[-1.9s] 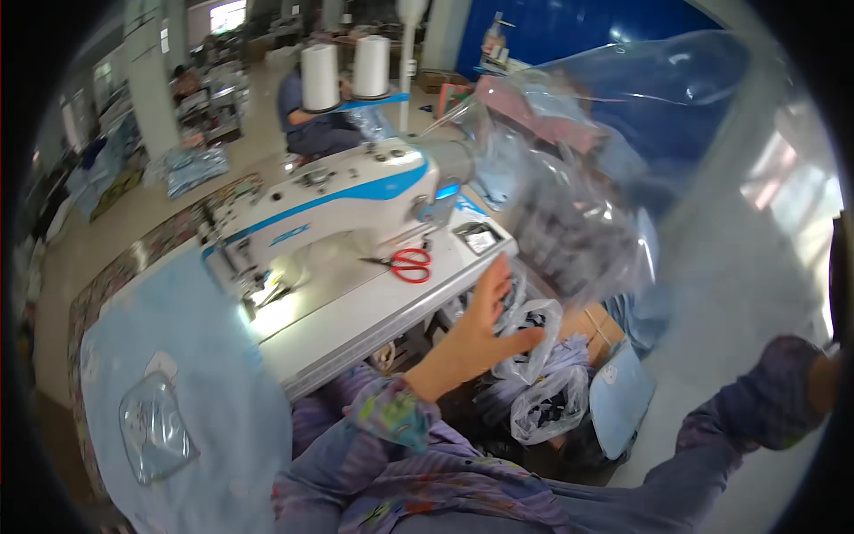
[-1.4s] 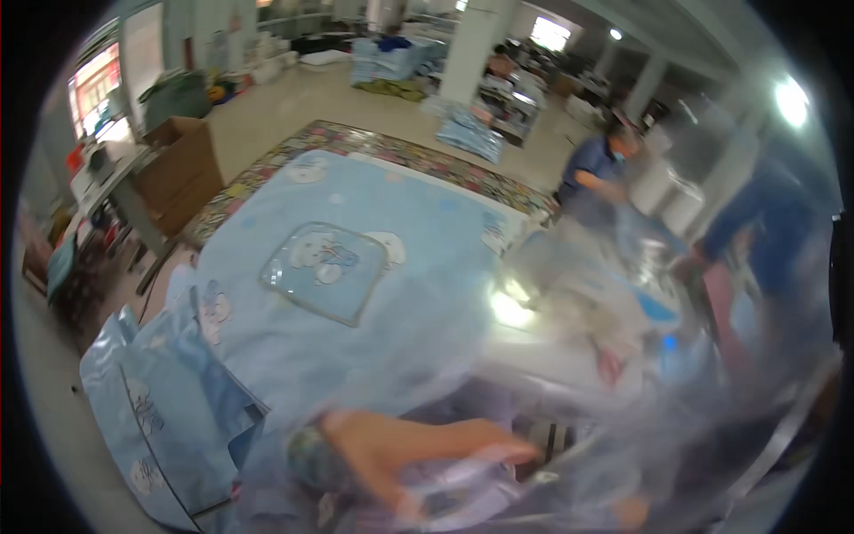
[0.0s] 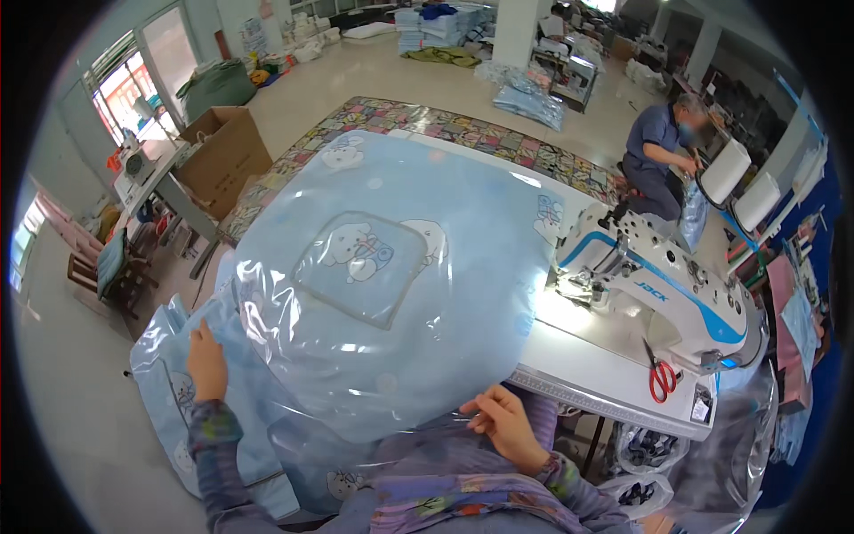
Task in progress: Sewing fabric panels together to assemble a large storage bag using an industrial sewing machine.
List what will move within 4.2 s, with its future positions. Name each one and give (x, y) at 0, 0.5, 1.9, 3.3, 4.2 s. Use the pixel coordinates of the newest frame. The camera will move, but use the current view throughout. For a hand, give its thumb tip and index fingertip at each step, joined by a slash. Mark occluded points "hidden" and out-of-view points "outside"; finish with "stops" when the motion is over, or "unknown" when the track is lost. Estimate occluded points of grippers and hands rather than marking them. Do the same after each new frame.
clear plastic sheet: (380, 300) (399, 268) (380, 301) (386, 306) (376, 299)
light blue cartoon-print fabric panel: (387, 280) (399, 262) (373, 301) (385, 311) (375, 304)
left hand: (224, 343)/(210, 316) (498, 267)/(496, 245) (560, 316)/(547, 299) (545, 297)/(539, 290) (539, 281)/(537, 282)
right hand: (482, 394)/(481, 403) (471, 412)/(476, 405) (528, 355)/(526, 359) (540, 316)/(550, 303) (559, 312)/(568, 306)

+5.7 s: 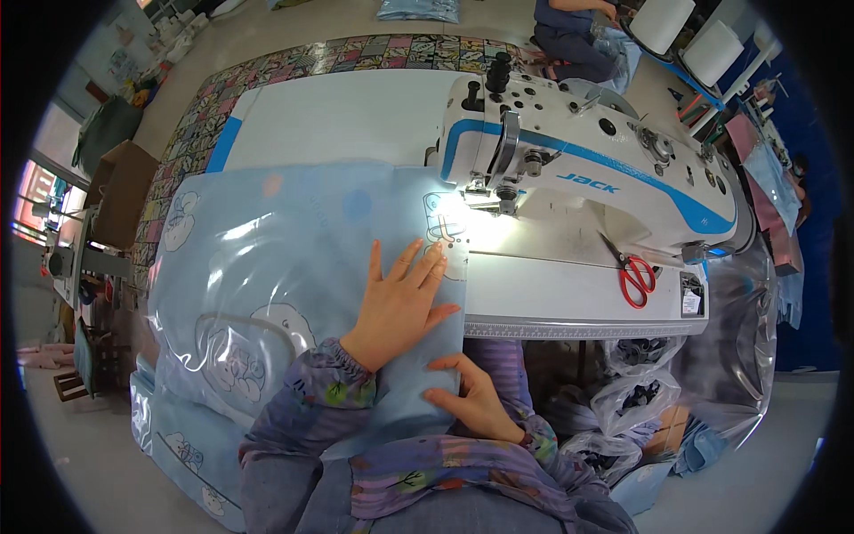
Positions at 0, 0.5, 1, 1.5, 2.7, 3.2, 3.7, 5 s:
clear plastic sheet: (307, 294) (310, 273) (313, 267) (307, 260) (307, 260) (295, 263) (288, 272) (307, 276)
light blue cartoon-print fabric panel: (307, 300) (310, 287) (313, 273) (306, 265) (306, 265) (296, 270) (289, 279) (308, 290)
red-handled scissors: (631, 275) (631, 275) (631, 275) (601, 284) (574, 261) stops
gray webbing strap: hidden hidden hidden hidden hidden hidden (696, 346) (391, 273)
right hand: (426, 397)/(427, 370) (445, 360)/(450, 330) (485, 347)/(487, 322) (598, 310)/(599, 276) (565, 293)/(573, 281) (643, 337)/(649, 342) (702, 360)/(699, 360) (468, 255)/(470, 266)

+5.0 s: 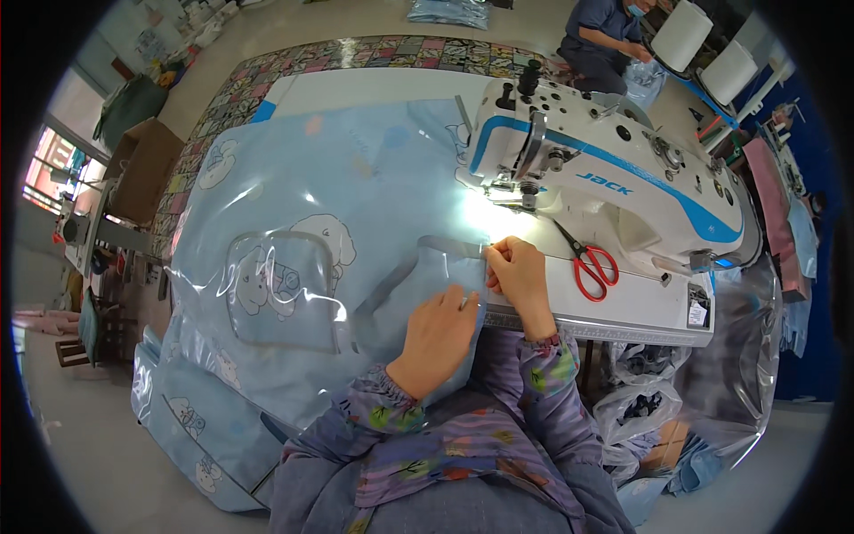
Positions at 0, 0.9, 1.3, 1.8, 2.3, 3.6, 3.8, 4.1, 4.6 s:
clear plastic sheet: (327, 260) (333, 255) (330, 246) (333, 240) (331, 261) (334, 235) (334, 233) (334, 223) (329, 223)
light blue cartoon-print fabric panel: (327, 274) (333, 268) (330, 259) (334, 247) (331, 275) (334, 254) (334, 253) (334, 243) (332, 235)
gray webbing strap: (418, 254) (402, 212) stops
left hand: (464, 320)/(471, 293) (467, 315)/(479, 280) (473, 287)/(480, 254) (490, 356)/(503, 310) (439, 387)/(449, 349) (460, 313)/(467, 283) (468, 306)/(473, 275) (473, 298)/(476, 265) (465, 267)/(475, 234)
right hand: (488, 249)/(488, 259) (443, 391)/(449, 366) (446, 363)/(454, 332) (437, 381)/(436, 352) (425, 435)/(422, 394) (431, 395)/(425, 363) (437, 378)/(437, 343) (434, 373)/(436, 333) (432, 363)/(437, 320)

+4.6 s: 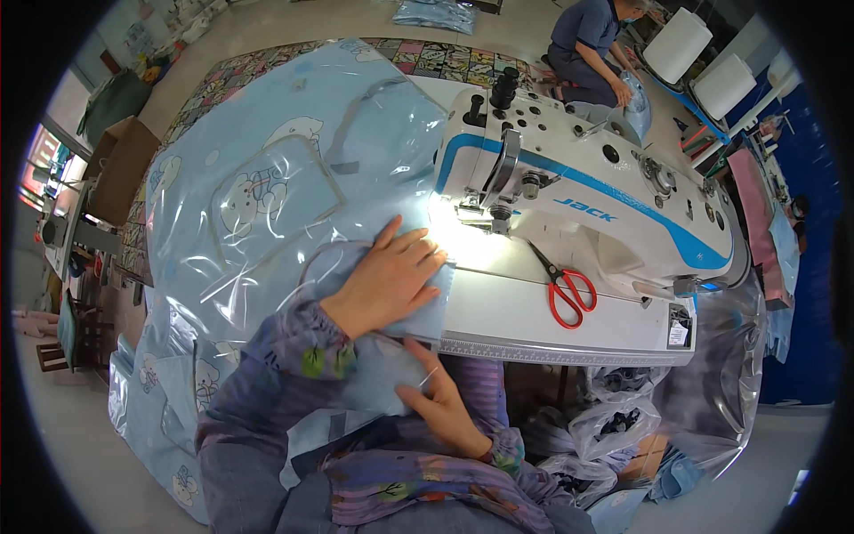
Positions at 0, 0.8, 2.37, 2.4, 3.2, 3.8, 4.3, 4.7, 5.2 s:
clear plastic sheet: (291, 240) (291, 235) (315, 206) (315, 206) (302, 205) (308, 224) (308, 224) (308, 224) (287, 228)
light blue cartoon-print fabric panel: (294, 254) (298, 248) (326, 237) (326, 237) (325, 248) (313, 238) (313, 238) (313, 238) (298, 246)
lavender ribbon strip: hidden hidden hidden hidden hidden (535, 429) (554, 353) (546, 360) (581, 324)
left hand: (432, 290)/(443, 256) (442, 266)/(446, 233) (355, 307)/(373, 284) (356, 302)/(373, 280) (321, 283)/(332, 255) (459, 387)/(475, 365) (554, 336)/(553, 346) (533, 370)/(536, 347) (383, 325)/(399, 303)
right hand: (397, 391)/(403, 345) (422, 368)/(425, 338) (440, 284)/(452, 262) (426, 279)/(442, 257) (556, 439)/(554, 443) (502, 438)/(502, 435) (559, 367)/(553, 370) (554, 369)/(549, 363) (530, 306)/(520, 308)

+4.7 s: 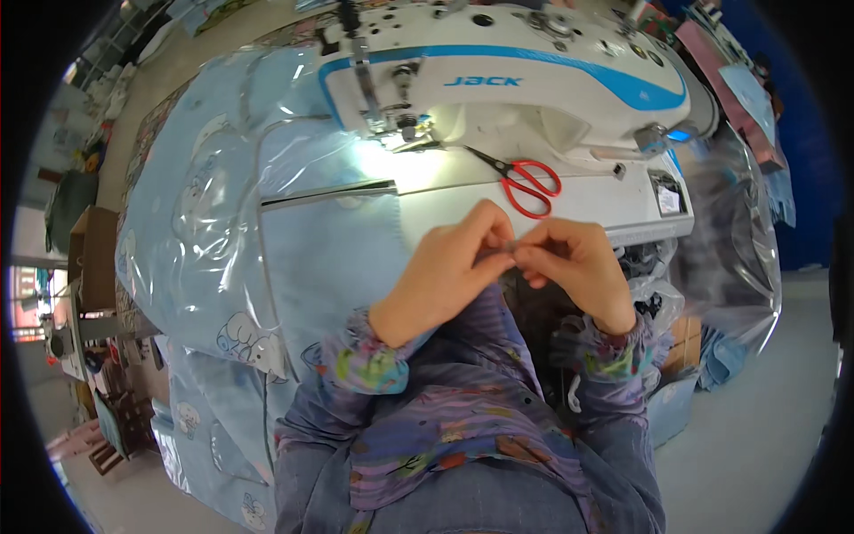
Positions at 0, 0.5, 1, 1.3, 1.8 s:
clear plastic sheet: (240, 214) (229, 213) (225, 202) (240, 207) (240, 207)
lavender ribbon strip: (512, 248) (542, 203) (413, 173) (395, 185) (395, 190)
left hand: (502, 263)/(497, 238) (343, 268)/(349, 241) (369, 194)/(374, 176) (367, 246)/(370, 223) (364, 224)/(377, 205)
right hand: (524, 256)/(519, 252) (480, 201)/(473, 208) (375, 184)/(384, 186) (389, 185)/(402, 194) (393, 185)/(398, 200)

